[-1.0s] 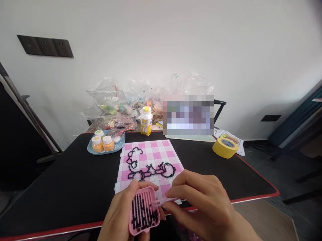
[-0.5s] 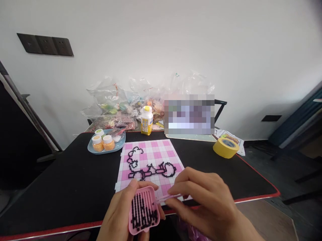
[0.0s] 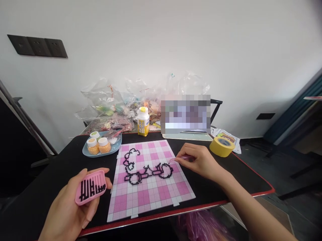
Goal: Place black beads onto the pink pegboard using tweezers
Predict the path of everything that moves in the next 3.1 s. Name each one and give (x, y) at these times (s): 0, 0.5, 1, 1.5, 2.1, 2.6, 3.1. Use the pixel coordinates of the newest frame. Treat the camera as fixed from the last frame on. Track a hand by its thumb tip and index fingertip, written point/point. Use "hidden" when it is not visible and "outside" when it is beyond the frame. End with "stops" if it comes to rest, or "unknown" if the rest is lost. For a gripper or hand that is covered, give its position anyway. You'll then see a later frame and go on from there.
pink ridged tray of black beads: (91, 187) (95, 194) (94, 196) stops
left hand: (94, 168)/(104, 171) (99, 173)/(109, 175) (97, 176)/(107, 177) (98, 174)/(108, 180) (101, 177)/(108, 178) stops

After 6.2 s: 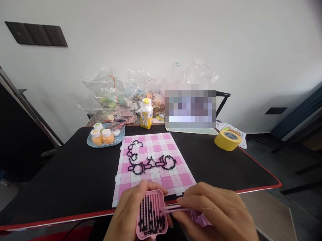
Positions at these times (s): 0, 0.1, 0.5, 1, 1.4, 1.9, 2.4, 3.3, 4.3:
pink ridged tray of black beads: hidden (148, 211) (100, 180) stops
pink tweezers: (175, 208) (180, 197) (183, 153) (182, 154) stops
right hand: (173, 209)/(180, 213) (183, 192)/(187, 196) (179, 152)/(184, 155) (177, 155)/(182, 156) stops

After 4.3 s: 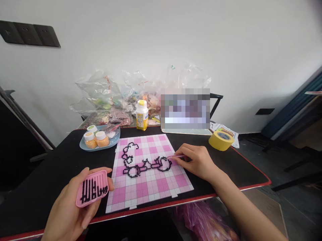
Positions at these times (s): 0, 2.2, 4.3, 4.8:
pink ridged tray of black beads: (92, 188) (127, 213) hidden hidden
pink tweezers: (177, 157) (173, 179) (148, 208) (152, 202)
left hand: (97, 169)/(105, 171) (131, 189)/(139, 189) unknown
right hand: (172, 157)/(175, 157) (176, 177)/(177, 181) (151, 209)/(153, 204) (151, 202)/(153, 201)

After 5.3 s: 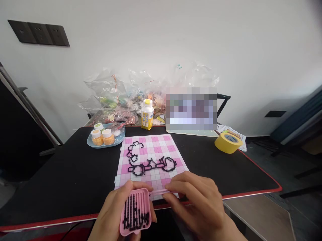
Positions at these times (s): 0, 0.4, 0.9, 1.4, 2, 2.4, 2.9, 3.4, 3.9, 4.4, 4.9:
pink ridged tray of black beads: (136, 212) (96, 185) (96, 181) (95, 182) (95, 183) (95, 183) (95, 183) (95, 184) (120, 203) (129, 209) (129, 209)
pink tweezers: (163, 192) (186, 164) (188, 159) (186, 161) (186, 161) (185, 161) (185, 161) (186, 160) (153, 202) (145, 205) (148, 205)
left hand: (136, 186)/(145, 186) (100, 165)/(111, 167) (101, 163)/(110, 164) (98, 165)/(108, 166) (99, 166)/(108, 166) (99, 167)/(108, 167) (98, 166)/(108, 167) (99, 165)/(110, 167) (122, 172)/(135, 182) (131, 177)/(140, 188) (130, 176)/(141, 188)
right hand: (167, 190)/(168, 192) (183, 163)/(184, 167) (183, 159)/(184, 162) (183, 160)/(184, 163) (181, 160)/(182, 163) (181, 160)/(182, 163) (180, 161)/(181, 163) (182, 160)/(183, 162) (159, 201)/(157, 199) (148, 205)/(148, 203) (152, 200)/(151, 199)

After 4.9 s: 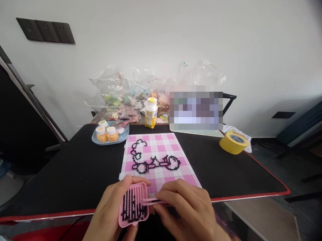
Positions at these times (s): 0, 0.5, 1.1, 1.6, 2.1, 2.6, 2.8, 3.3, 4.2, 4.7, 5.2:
pink ridged tray of black beads: (134, 204) (133, 204) (134, 204) (135, 205) (136, 206) (136, 206) (123, 195) (104, 179) stops
pink tweezers: (153, 202) (153, 203) (153, 205) (154, 203) (154, 204) (155, 202) (176, 178) (190, 160) stops
left hand: (135, 172)/(145, 185) (136, 175)/(144, 186) (135, 174)/(146, 184) (130, 177)/(143, 183) (134, 183)/(143, 182) (137, 179)/(145, 185) (128, 166)/(138, 178) (110, 159)/(118, 164) (106, 159)/(116, 165) stops
right hand: (157, 197)/(156, 196) (158, 203)/(157, 201) (158, 204)/(158, 202) (157, 202)/(156, 200) (157, 202)/(157, 200) (161, 200)/(161, 200) (180, 178)/(179, 181) (188, 159)/(188, 162) (186, 160)/(186, 163) stops

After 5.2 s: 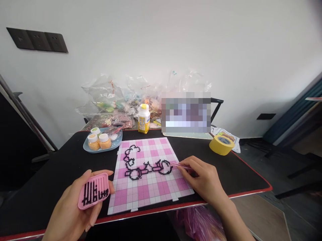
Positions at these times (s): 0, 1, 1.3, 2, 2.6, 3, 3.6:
pink ridged tray of black beads: (94, 191) hidden hidden (125, 213) (93, 188) stops
pink tweezers: (181, 165) (153, 218) (153, 217) (170, 194) (182, 166) stops
right hand: (179, 166)/(179, 168) (157, 215)/(156, 214) (157, 215)/(157, 214) (174, 192)/(173, 195) (180, 166)/(181, 170) stops

